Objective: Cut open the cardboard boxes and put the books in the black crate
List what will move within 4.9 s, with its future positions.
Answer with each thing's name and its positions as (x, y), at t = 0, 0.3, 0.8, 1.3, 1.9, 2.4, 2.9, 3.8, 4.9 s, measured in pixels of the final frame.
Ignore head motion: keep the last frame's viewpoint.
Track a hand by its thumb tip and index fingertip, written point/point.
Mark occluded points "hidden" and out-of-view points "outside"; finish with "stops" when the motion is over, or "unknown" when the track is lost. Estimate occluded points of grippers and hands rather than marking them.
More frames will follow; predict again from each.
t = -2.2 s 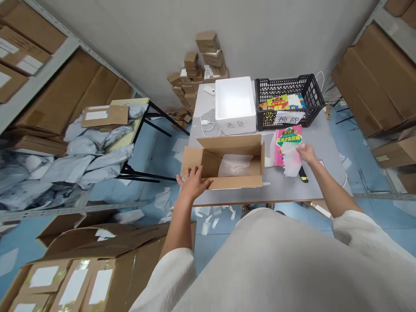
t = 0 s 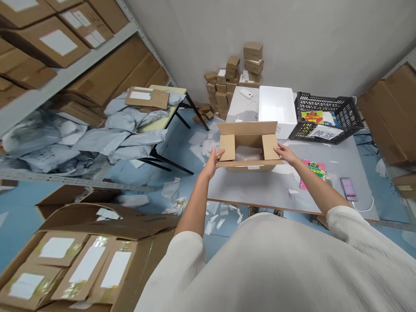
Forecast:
white foam wrapping sheet: (315, 184) (315, 184) (315, 184) (315, 184) (315, 184) (315, 184) (315, 184) (292, 170) (288, 180)
long open cardboard box: (248, 147) (242, 146) (239, 146) stops
left hand: (212, 146)/(227, 150) (197, 148)/(218, 149) (205, 147)/(213, 146) (264, 152)/(263, 146) (304, 178)/(304, 174) (300, 184)/(299, 178) (296, 187)/(297, 180) (299, 179)/(298, 177) (287, 166)/(288, 168)
right hand: (272, 148)/(272, 143) (265, 144)/(264, 141) (269, 142)/(266, 140) (299, 149)/(295, 150) (318, 177)/(316, 176) (316, 182)/(314, 179) (314, 177)/(312, 176) (324, 176)/(321, 175) (294, 175)/(290, 171)

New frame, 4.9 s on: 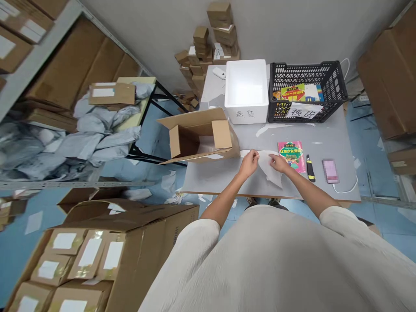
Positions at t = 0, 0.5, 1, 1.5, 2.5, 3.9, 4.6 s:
pink children's book: (291, 157) (291, 157) (291, 157) (291, 157) (290, 157) (282, 160) (284, 159)
white foam wrapping sheet: (269, 167) (254, 143) (190, 129) (192, 131) (195, 135) stops
left hand: (257, 156)/(258, 157) (250, 144)/(247, 140) (191, 141)/(196, 133) (201, 138)/(205, 130) (278, 166)/(283, 162) (275, 185)/(277, 175) (277, 182)/(279, 175)
right hand: (270, 163)/(268, 158) (246, 138)/(252, 135) (215, 134)/(219, 131) (223, 136)/(227, 135) (296, 167)/(294, 165) (291, 169)/(290, 166) (293, 165)/(292, 164)

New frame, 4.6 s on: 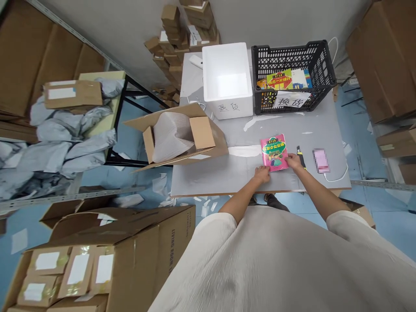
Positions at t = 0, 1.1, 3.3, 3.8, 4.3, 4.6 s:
pink children's book: (274, 153) (266, 157) (259, 156) (260, 160) (263, 153) (268, 146)
left hand: (269, 177)/(271, 169) (261, 166)/(261, 163) (253, 170)/(253, 165) (255, 170)/(252, 168) (253, 163)/(252, 160) (255, 155)/(256, 151)
right hand: (284, 158)/(284, 157) (278, 166)/(277, 164) (268, 170)/(268, 164) (271, 170)/(269, 166) (273, 165)/(273, 164) (277, 159)/(280, 159)

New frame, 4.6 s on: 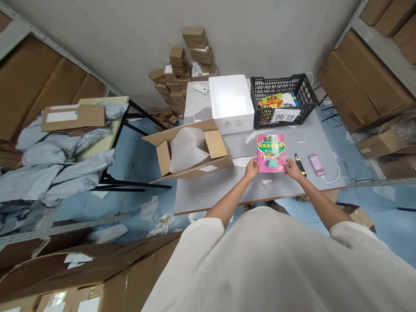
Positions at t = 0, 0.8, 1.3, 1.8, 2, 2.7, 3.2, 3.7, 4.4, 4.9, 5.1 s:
pink children's book: (271, 153) (279, 114) (275, 105) (266, 102) stops
white foam wrapping sheet: (188, 148) (188, 148) (188, 148) (188, 148) (188, 148) (188, 148) (188, 148) (188, 148) (188, 147) (198, 142) hidden
long open cardboard box: (192, 152) (192, 152) (192, 152) (192, 152) (192, 152) (192, 152) (195, 152) (199, 150) (202, 150) (205, 148) (205, 148)
left hand: (259, 163)/(259, 159) (271, 131)/(267, 126) (269, 116)/(265, 115) (268, 121)/(263, 118) (268, 123)/(264, 120) (250, 136)/(249, 128) (188, 174)/(176, 158) (178, 169)/(180, 170) (180, 163)/(177, 165) (173, 159)/(163, 150) (174, 163)/(164, 155)
right hand: (280, 164)/(282, 164) (289, 123)/(291, 123) (285, 114)/(286, 112) (282, 117)/(283, 115) (282, 119)/(283, 118) (263, 133)/(263, 132) (213, 161)/(208, 147) (204, 166)/(208, 160) (205, 156)/(209, 150) (211, 147)/(216, 140) (216, 147)/(223, 140)

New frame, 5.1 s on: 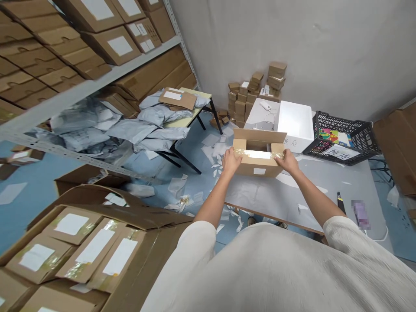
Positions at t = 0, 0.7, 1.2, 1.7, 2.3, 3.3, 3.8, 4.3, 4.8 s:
long open cardboard box: (258, 153) (263, 152) (291, 150) (343, 167) (409, 229) (391, 274) stops
left hand: (241, 156)/(235, 148) (245, 157)/(241, 147) (280, 154)/(275, 141) (345, 173)/(347, 160) (413, 220)/outside (355, 199)/(359, 190) (301, 180)/(303, 170) (260, 185)/(259, 172) (220, 231)/(214, 217)
right hand: (275, 157)/(281, 153) (285, 160)/(289, 158) (326, 167)/(329, 163) (400, 204)/(407, 203) outside (378, 225)/(374, 218) (323, 191)/(319, 186) (280, 182)/(276, 179) (240, 210)/(234, 209)

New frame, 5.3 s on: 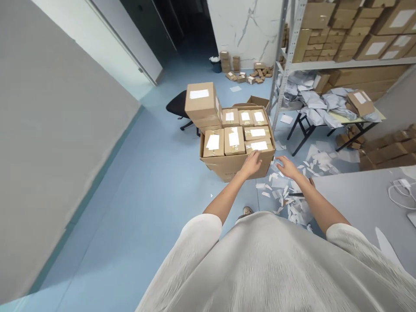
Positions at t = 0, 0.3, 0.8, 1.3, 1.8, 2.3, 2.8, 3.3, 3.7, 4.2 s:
sealed cardboard box with white label: (202, 102) (202, 102) (202, 102) (206, 109) (215, 109) (248, 105) (310, 142) (355, 181) (367, 196) (369, 206)
left hand: (260, 161)/(264, 152) (235, 148)/(236, 139) (212, 134)/(207, 127) (197, 120)/(189, 113) (198, 117)/(195, 110) (227, 120)/(226, 107) (285, 155)/(292, 141) (324, 181)/(337, 172) (337, 190)/(349, 186) (338, 198)/(349, 196)
right hand: (277, 165)/(274, 159) (254, 151)/(252, 140) (229, 132)/(226, 122) (215, 121)/(214, 111) (210, 120)/(215, 109) (239, 124)/(249, 111) (298, 165)/(314, 157) (337, 197)/(356, 197) (349, 208)/(366, 210) (350, 219)/(362, 220)

